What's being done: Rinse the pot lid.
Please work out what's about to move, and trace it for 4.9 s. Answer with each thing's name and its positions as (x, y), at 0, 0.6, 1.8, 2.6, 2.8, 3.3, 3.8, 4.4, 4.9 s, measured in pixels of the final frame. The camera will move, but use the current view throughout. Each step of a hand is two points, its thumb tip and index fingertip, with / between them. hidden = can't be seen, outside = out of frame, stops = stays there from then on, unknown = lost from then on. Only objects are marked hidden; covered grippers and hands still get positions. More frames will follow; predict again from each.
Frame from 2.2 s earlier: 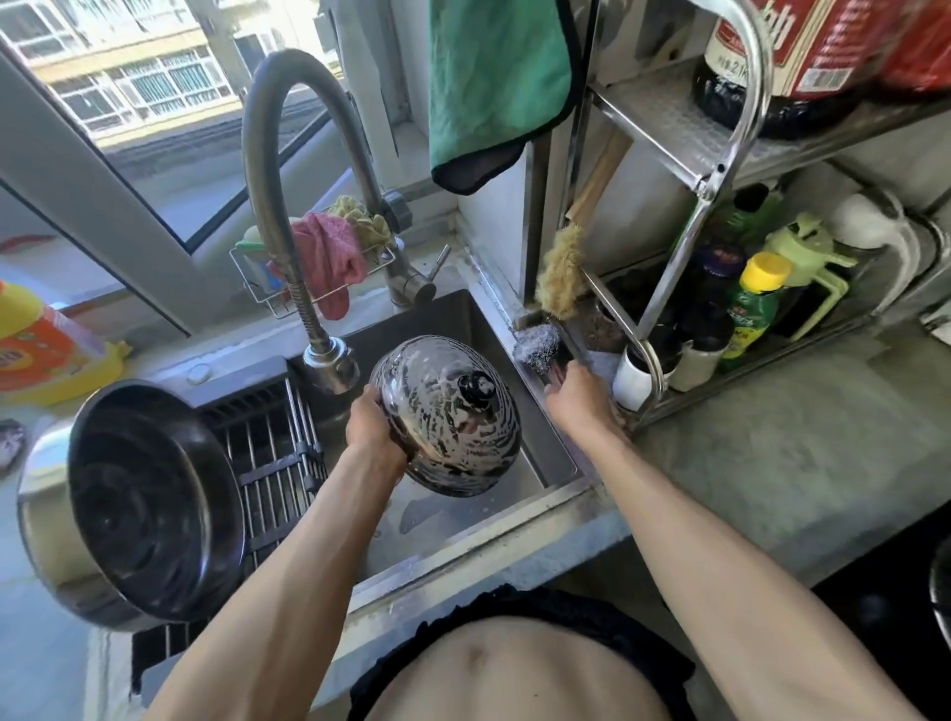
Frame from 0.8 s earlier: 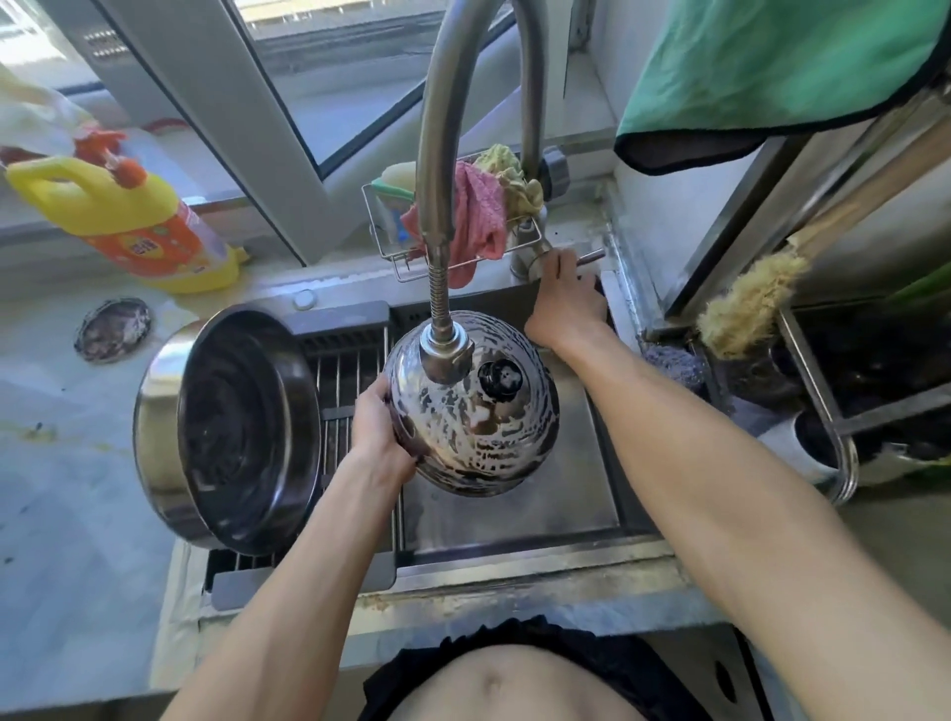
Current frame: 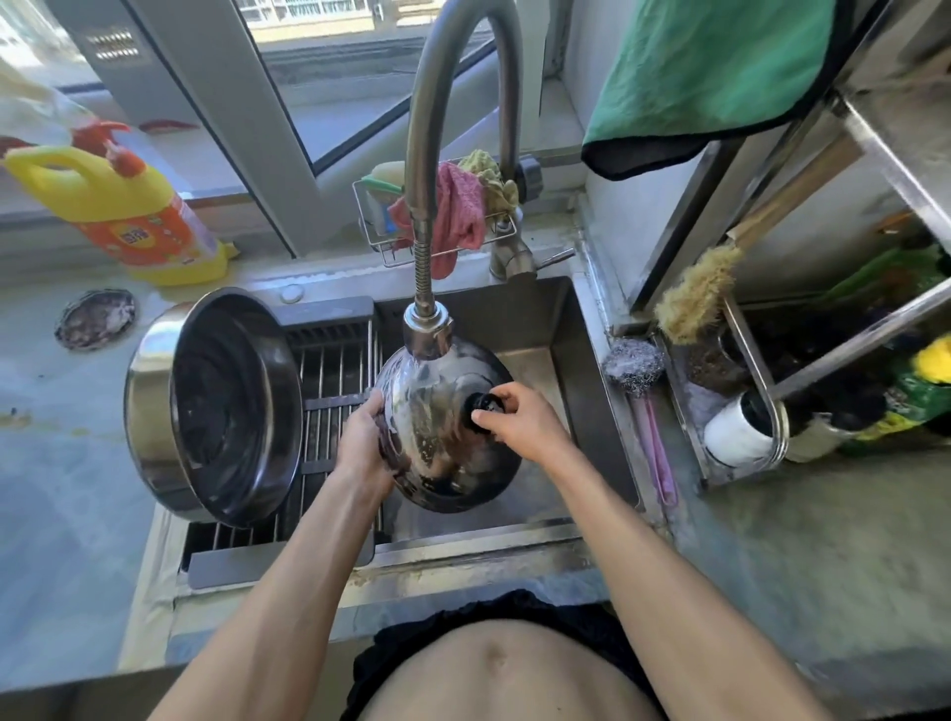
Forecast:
steel pot lid with black knob: (447, 427) (481, 417) (498, 383) (443, 403) (420, 404) (440, 412) (476, 400) (457, 423) (510, 422)
left hand: (387, 392)/(421, 392) (467, 435)/(482, 441) (444, 452)/(467, 459) (382, 474)/(396, 436) (354, 440)/(365, 422) (369, 410)/(397, 418) (406, 394)/(411, 398) (390, 431)/(404, 417) (484, 415)/(484, 432)
right hand: (472, 418)/(485, 400) (532, 380)/(535, 404) (547, 363)/(561, 377) (462, 398)/(481, 384) (437, 395)/(450, 371) (467, 382)/(480, 385) (494, 415)/(500, 387) (506, 406)/(514, 390) (546, 376)/(554, 404)

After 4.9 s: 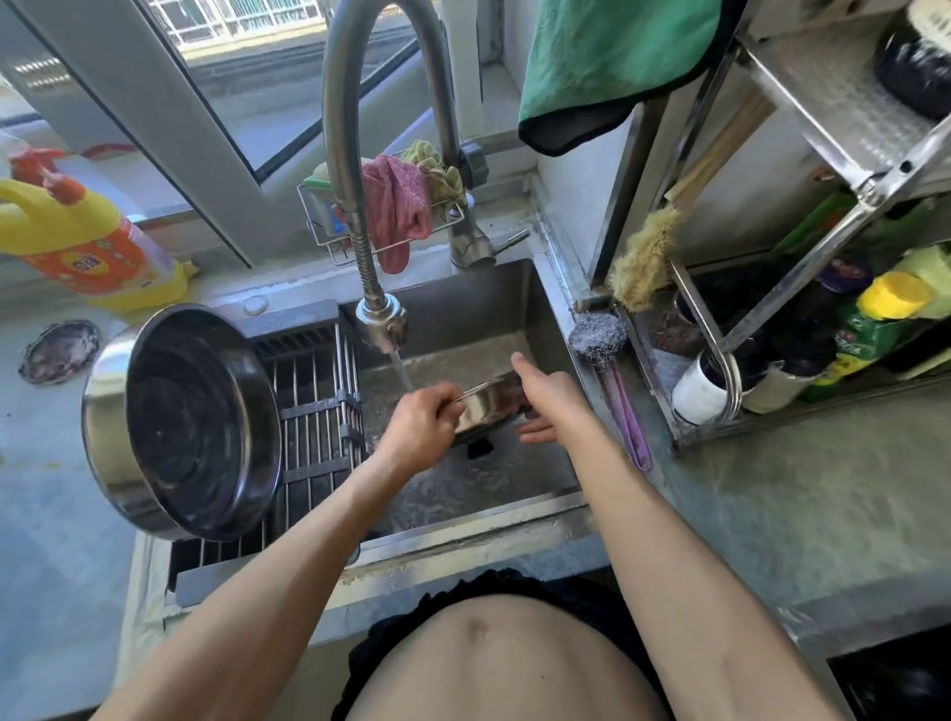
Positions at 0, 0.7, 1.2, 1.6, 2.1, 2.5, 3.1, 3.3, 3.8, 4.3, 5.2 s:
steel pot lid with black knob: (481, 407) (455, 354) (455, 385) (421, 391) (434, 377) (431, 367) (413, 359) (410, 362) (423, 363) (461, 383) (441, 418)
left hand: (454, 403)/(455, 419) (385, 447)/(405, 437) (393, 471)/(420, 458) (348, 442)/(359, 443) (379, 468)/(399, 457) (424, 459)/(422, 447) (376, 408)/(361, 383) (353, 387)/(352, 356) (366, 416)/(378, 405) (439, 458)/(447, 448) (384, 418)/(386, 400)
right hand: (512, 358)/(525, 385) (500, 442)/(493, 412) (502, 374)/(514, 375) (466, 469)/(455, 443) (491, 436)/(495, 395) (476, 441)/(473, 404) (457, 451)/(427, 428) (482, 430)/(455, 397) (509, 385)/(479, 354) (506, 374)/(516, 328) (506, 439)/(502, 430)

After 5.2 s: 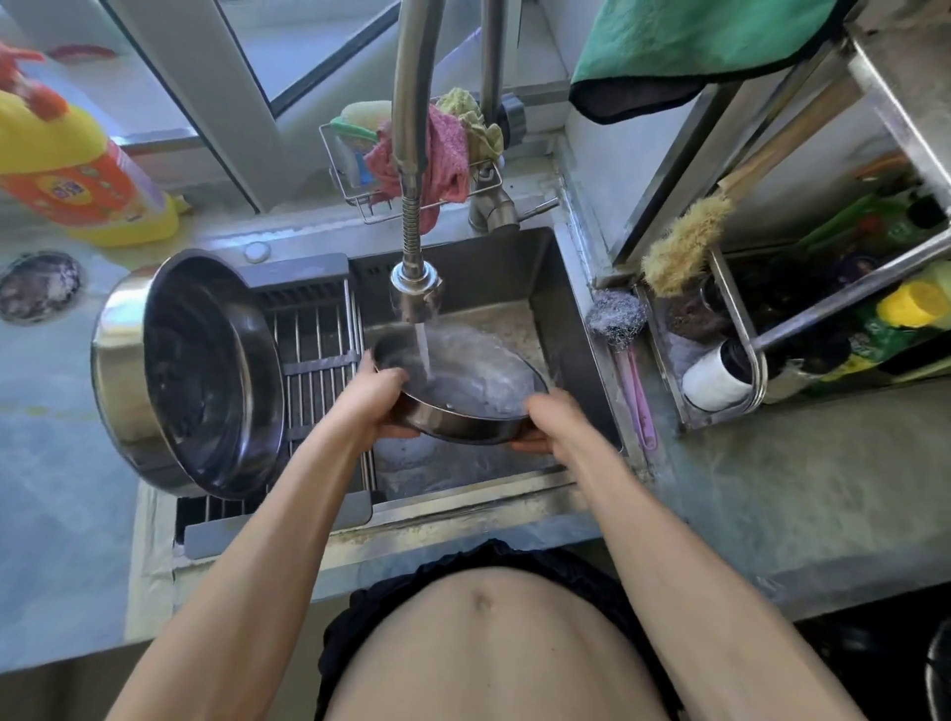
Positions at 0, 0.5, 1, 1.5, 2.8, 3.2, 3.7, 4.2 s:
steel pot lid with black knob: (459, 387) (476, 426) (461, 356) (468, 335) (488, 372) (449, 344) (470, 360) (433, 375)
left hand: (404, 383)/(404, 364) (417, 421)/(424, 421) (418, 357)/(416, 299) (408, 402)/(412, 380) (423, 426)/(435, 415) (387, 363)/(390, 291) (416, 379)/(400, 317) (497, 393)/(481, 338)
right hand: (522, 411)/(516, 401) (536, 410)/(539, 417) (507, 437)/(492, 419) (538, 354)/(550, 335) (554, 330)/(568, 331) (505, 410)/(501, 383) (532, 390)/(520, 368) (508, 397)/(495, 386)

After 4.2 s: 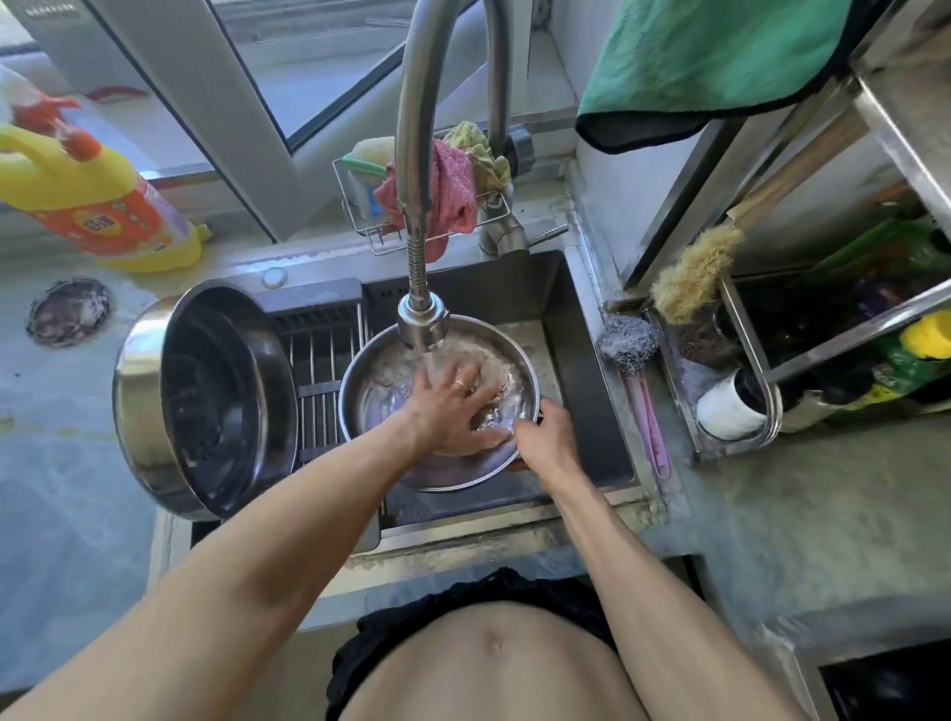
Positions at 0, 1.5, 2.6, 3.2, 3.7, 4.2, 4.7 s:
steel pot lid with black knob: (440, 401) (462, 384) (495, 401) (494, 383) (489, 380) (449, 398) (469, 373)
left hand: (504, 420)/(488, 364) (496, 430)/(490, 377) (441, 441)/(458, 444) (478, 466)/(478, 472) (428, 454)/(450, 419) (504, 401)/(487, 356) (435, 399)/(425, 372)
right hand: (514, 424)/(502, 413) (533, 420)/(523, 405) (531, 427)/(546, 408) (514, 373)/(530, 348) (538, 381)/(543, 344) (513, 413)/(504, 381) (531, 405)/(534, 373)

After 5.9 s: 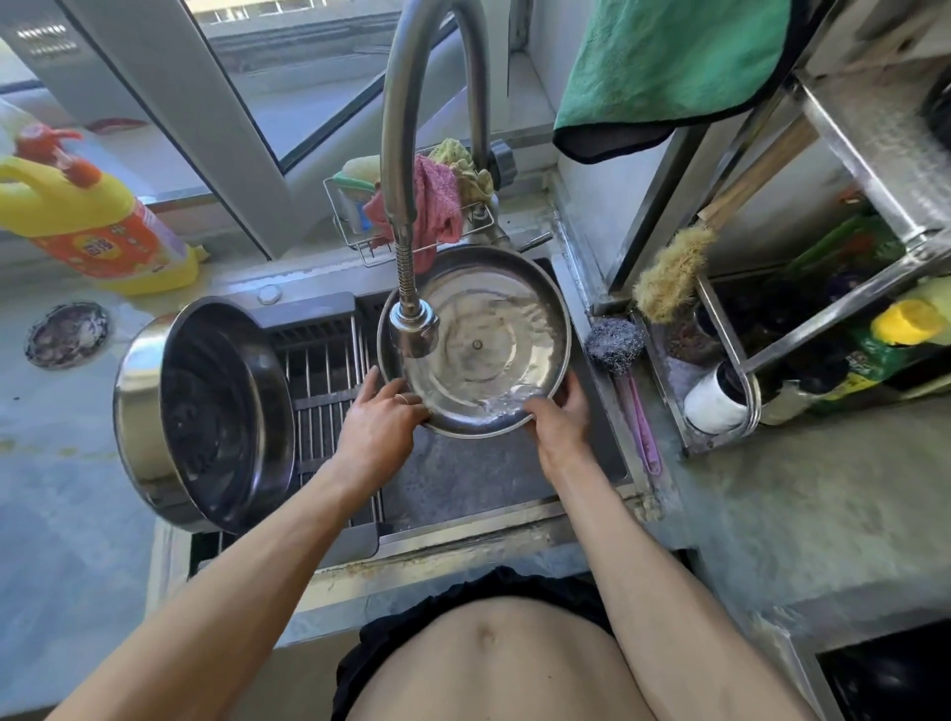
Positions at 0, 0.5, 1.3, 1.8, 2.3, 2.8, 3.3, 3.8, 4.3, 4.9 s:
steel pot lid with black knob: (475, 342) (471, 393) (467, 358) (469, 406) (442, 424) (448, 404) (453, 391) (479, 400) (473, 386) (467, 351)
left hand: (391, 438)/(420, 426) (399, 409)/(418, 410) (399, 445)/(432, 438) (417, 450)/(440, 437) (392, 476)/(407, 444) (402, 450)/(402, 435) (385, 389)/(400, 393) (452, 437)/(457, 421) (434, 452)/(462, 440) (421, 449)/(452, 430)
right hand: (517, 405)/(541, 364) (538, 372)/(528, 387) (518, 382)/(532, 355) (529, 364)/(528, 373) (489, 402)/(493, 389) (473, 388)/(487, 395) (484, 398)/(490, 376) (526, 355)/(523, 374) (532, 441)/(521, 427) (508, 418)/(536, 392)

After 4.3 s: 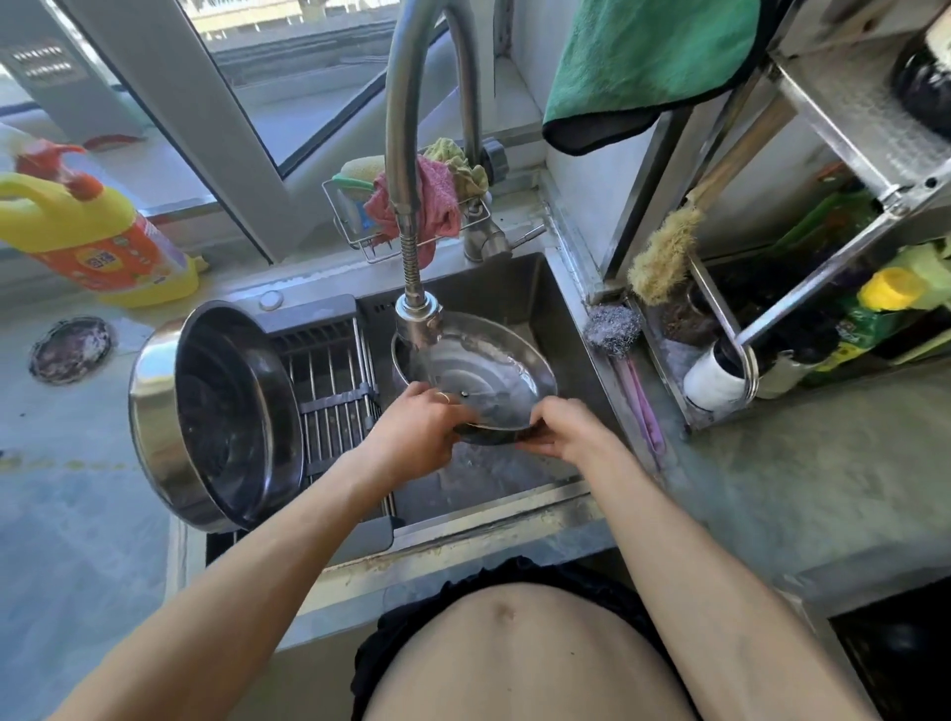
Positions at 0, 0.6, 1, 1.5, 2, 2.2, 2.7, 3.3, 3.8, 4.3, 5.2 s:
steel pot lid with black knob: (475, 376) (468, 342) (488, 371) (466, 392) (454, 378) (451, 382) (472, 404) (486, 382) (468, 350) (473, 400) (474, 374)
left hand: (441, 442)/(468, 428) (428, 441)/(457, 421) (444, 435)/(469, 432) (423, 457)/(430, 417) (391, 410)/(396, 405) (378, 373)/(392, 384) (461, 413)/(465, 407) (448, 433)/(461, 426) (414, 443)/(427, 428) (419, 421)/(429, 429) (427, 465)/(452, 461)
right hand: (536, 426)/(524, 414) (512, 403)/(537, 378) (506, 342)/(526, 372) (499, 379)/(510, 363) (473, 380)/(485, 362) (474, 393)/(475, 365) (530, 365)/(535, 375) (549, 427)/(534, 409) (512, 421)/(524, 387) (525, 394)/(519, 406) (518, 377)/(536, 370)

